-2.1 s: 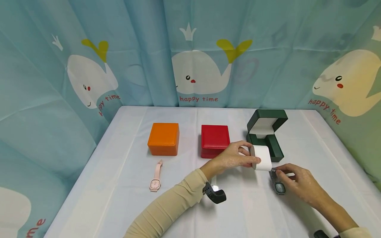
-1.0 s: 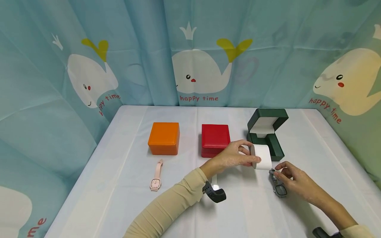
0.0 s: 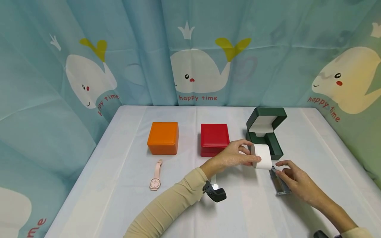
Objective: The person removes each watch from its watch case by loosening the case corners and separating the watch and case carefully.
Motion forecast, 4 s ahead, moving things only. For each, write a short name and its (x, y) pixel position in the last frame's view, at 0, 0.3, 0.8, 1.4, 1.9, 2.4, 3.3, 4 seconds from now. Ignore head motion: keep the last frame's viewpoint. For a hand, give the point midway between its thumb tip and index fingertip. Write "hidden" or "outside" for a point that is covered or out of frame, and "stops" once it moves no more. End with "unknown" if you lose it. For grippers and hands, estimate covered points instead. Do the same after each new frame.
right hand: (276, 169) (276, 174) (276, 180) (276, 186) (274, 179) (274, 175) (278, 184) (282, 172)

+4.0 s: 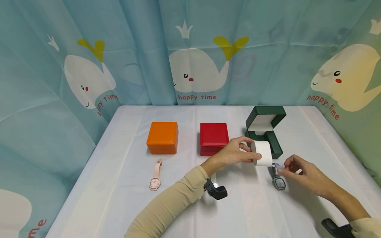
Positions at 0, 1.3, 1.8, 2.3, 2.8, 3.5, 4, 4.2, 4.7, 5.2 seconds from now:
white watch cushion: (262, 153) (270, 141) (268, 141) (266, 143) stops
left hand: (258, 151) (268, 137) (267, 139) (265, 139) (263, 137) (262, 142) (263, 139) (265, 138) (271, 152) (259, 163)
right hand: (282, 170) (275, 146) (274, 147) (275, 147) (275, 147) (274, 146) (278, 145) (286, 135) (274, 104) (263, 108)

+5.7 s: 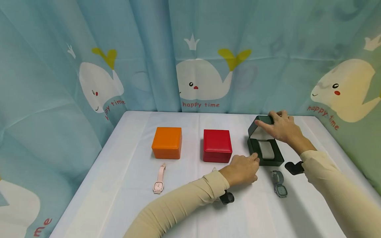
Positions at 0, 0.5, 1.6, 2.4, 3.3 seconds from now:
right hand: (265, 117) (266, 121) (265, 129) (263, 140) (261, 143)

